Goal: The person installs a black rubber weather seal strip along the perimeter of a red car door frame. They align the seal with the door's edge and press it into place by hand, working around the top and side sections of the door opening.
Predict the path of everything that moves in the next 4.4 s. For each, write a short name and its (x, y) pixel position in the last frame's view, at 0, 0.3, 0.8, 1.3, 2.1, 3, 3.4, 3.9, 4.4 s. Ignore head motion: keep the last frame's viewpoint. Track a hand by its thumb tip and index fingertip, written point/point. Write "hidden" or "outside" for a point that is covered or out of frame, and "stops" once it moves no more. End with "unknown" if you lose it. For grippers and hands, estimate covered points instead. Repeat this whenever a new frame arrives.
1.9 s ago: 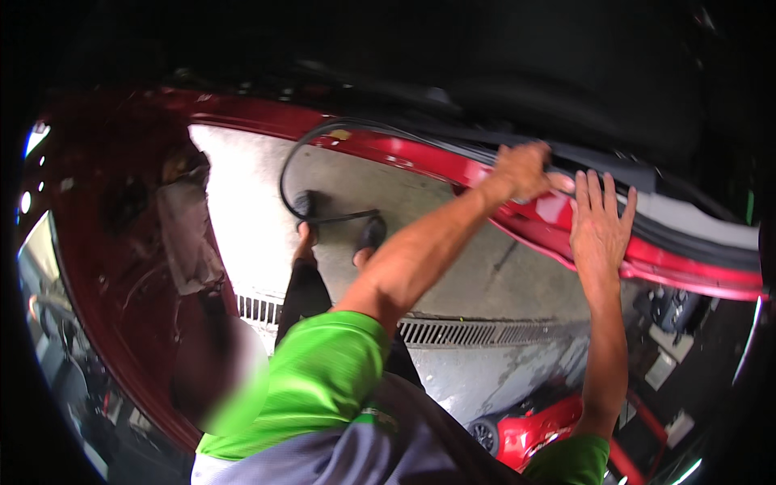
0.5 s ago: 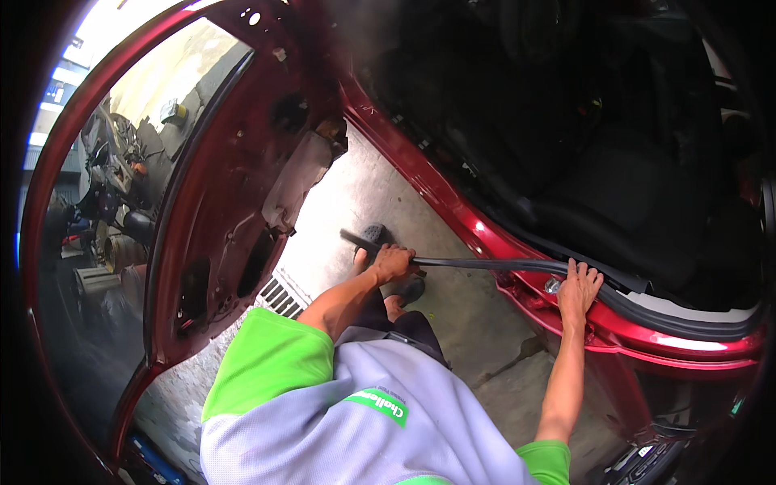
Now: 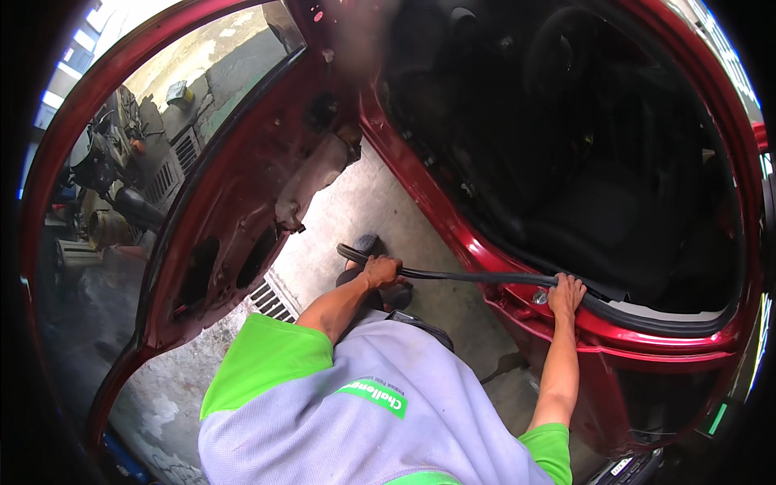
black rubber weather seal strip: (600, 309) (606, 314) (648, 315) (678, 326) (673, 312) (682, 345) (677, 354) (667, 361) (673, 344)
left hand: (403, 280)/(397, 269) (395, 212)/(389, 205) outside outside (379, 48)/(367, 53) (311, 318)/(296, 331) (293, 359)/(284, 363) (286, 356)/(272, 362) (316, 369)/(303, 372)
right hand: (554, 288)/(559, 277) (546, 296)/(553, 288) (504, 345)/(521, 341) (504, 311)/(502, 317) (519, 297)/(518, 302) (716, 296)/(725, 306) (717, 299)/(727, 303) (723, 287)/(733, 290) (729, 282)/(739, 290)

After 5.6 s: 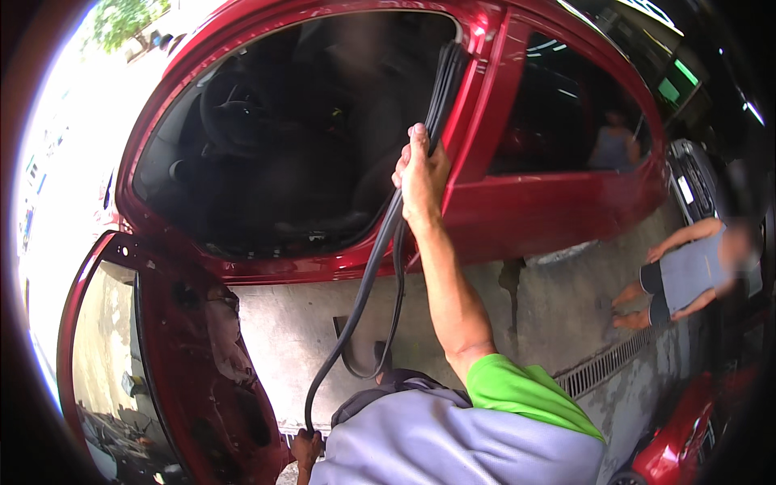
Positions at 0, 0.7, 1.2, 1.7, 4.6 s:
black rubber weather seal strip: (443, 97) (326, 348) (320, 425) (332, 484) (501, 360)
left hand: (317, 434)/(310, 437) (290, 403)/(314, 390) (339, 451)/(336, 448) outside unknown
right hand: (418, 126)/(409, 138) (306, 411)/(306, 404) (379, 468)/(375, 450) (468, 455)/(470, 443) (612, 415)/(611, 411)

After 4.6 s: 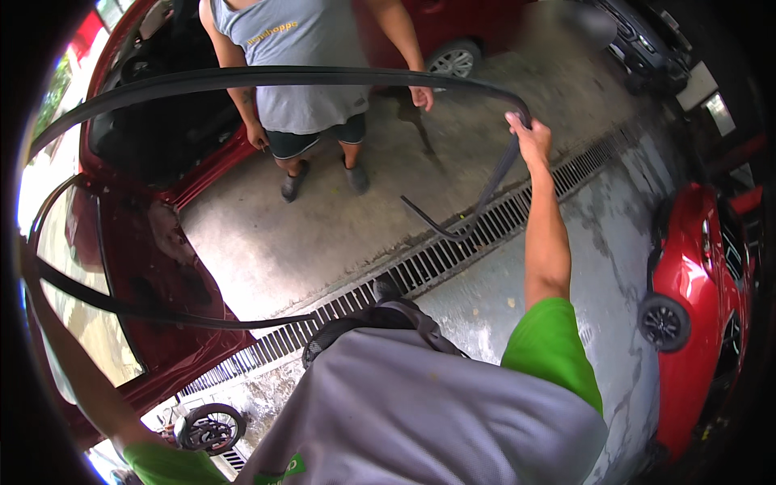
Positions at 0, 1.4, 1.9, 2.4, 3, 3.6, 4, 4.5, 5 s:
black rubber weather seal strip: (315, 75) (138, 78) (125, 84) (119, 97) (120, 100) (115, 100) (112, 106) (113, 97) (114, 86)
right hand: (513, 119)/(519, 126) (209, 84)/(219, 86) (151, 69)/(155, 60) (141, 75)/(142, 67) (148, 71)/(150, 63) (130, 64)/(130, 56) (131, 73)/(131, 65) (123, 75)/(127, 67) (120, 75)/(122, 69)

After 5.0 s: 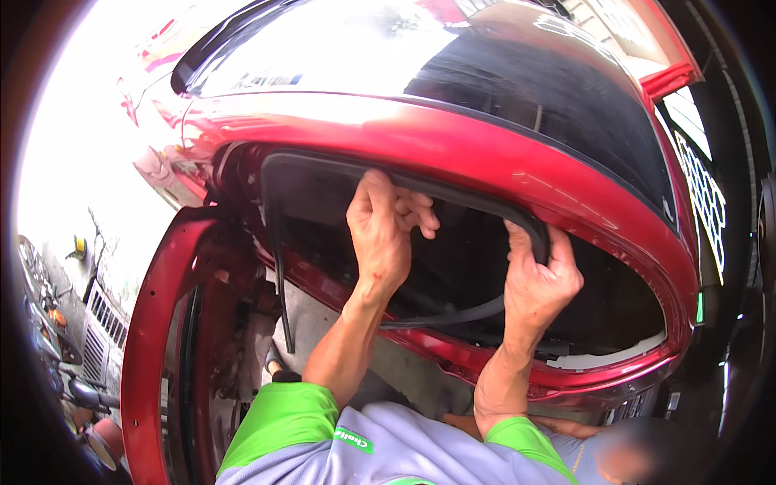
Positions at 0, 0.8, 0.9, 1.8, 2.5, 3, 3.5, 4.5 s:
black rubber weather seal strip: (473, 200) (549, 244) (554, 256) (591, 256) (623, 275) (619, 251) (623, 276) (636, 308)
left hand: (388, 179)/(424, 196) (534, 229)/(529, 235) (533, 227)/(528, 233) (576, 243)/(571, 238) (596, 255)/(591, 251) (585, 346)/(585, 336) (608, 339)/(609, 332) (633, 340)/(628, 346)
right hand: (512, 224)/(530, 227) (549, 268)/(584, 259) (559, 285)/(585, 277) (592, 267)/(616, 269) (622, 281)/(642, 297) (626, 276)/(647, 291) (634, 304)/(651, 314) (649, 324)/(662, 335)

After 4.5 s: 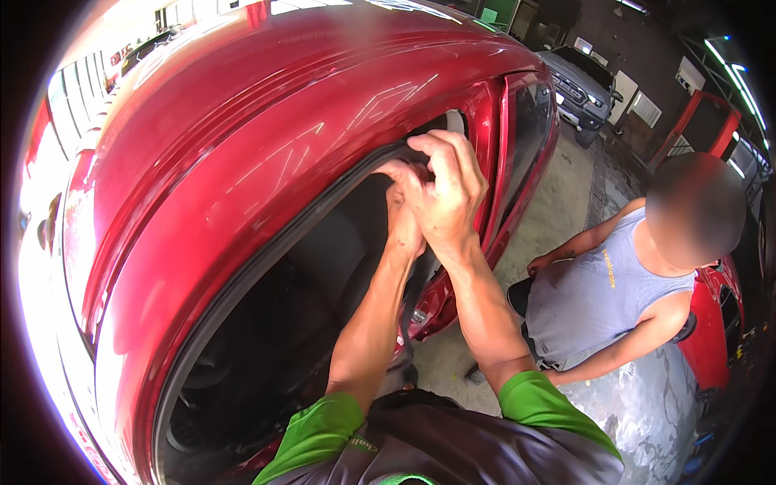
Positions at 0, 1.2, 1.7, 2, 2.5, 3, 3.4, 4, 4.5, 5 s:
black rubber weather seal strip: (358, 173) (398, 156) (405, 156) (408, 152) (400, 171) (404, 165) (399, 126) (401, 120) (379, 143) (273, 227)
left hand: (427, 169)/(436, 178) (438, 158)/(450, 160) (449, 133)/(454, 140) (451, 156)/(457, 174) (461, 173)/(460, 175) (460, 150)/(459, 173) (461, 148)/(456, 169) (332, 162)/(331, 167) (316, 214)/(315, 212) (314, 378)/(314, 381)
right hand: (385, 167)/(417, 145) (439, 141)/(450, 123) (451, 131)/(466, 115) (456, 123)/(465, 110) (429, 134)/(434, 113) (437, 123)/(453, 104) (442, 112)/(463, 102) (453, 120)/(465, 107) (464, 159)/(490, 120) (352, 225)/(380, 119)

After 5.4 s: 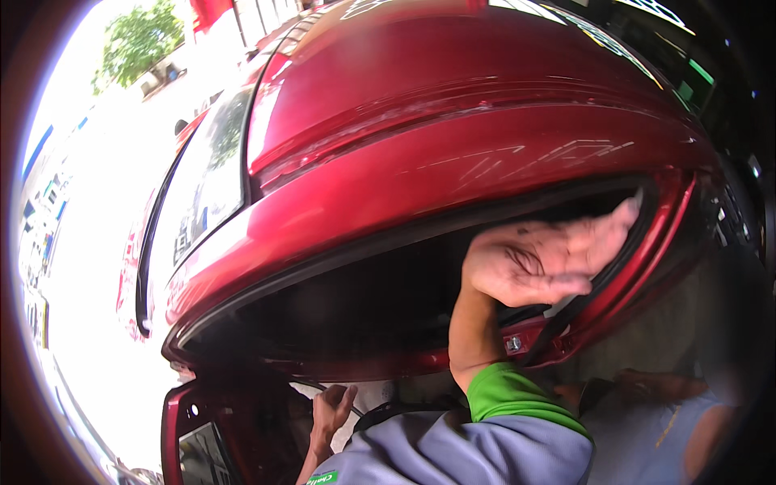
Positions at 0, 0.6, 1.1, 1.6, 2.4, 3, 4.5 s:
black rubber weather seal strip: (461, 218) (547, 207) (548, 172) (562, 155) (574, 302) (568, 243) (609, 242)
left hand: (354, 389)/(351, 391) (388, 376)/(384, 370) (550, 348)/(547, 317) (555, 333)/(554, 309) (552, 316)/(543, 323) (533, 293)/(532, 318) (558, 312)/(538, 321)
right hand: (587, 290)/(648, 235) (592, 292)/(655, 248) (544, 287)/(565, 300) (576, 235)/(588, 232) (566, 243)/(574, 210) (497, 404)/(502, 399) (548, 267)/(558, 245)

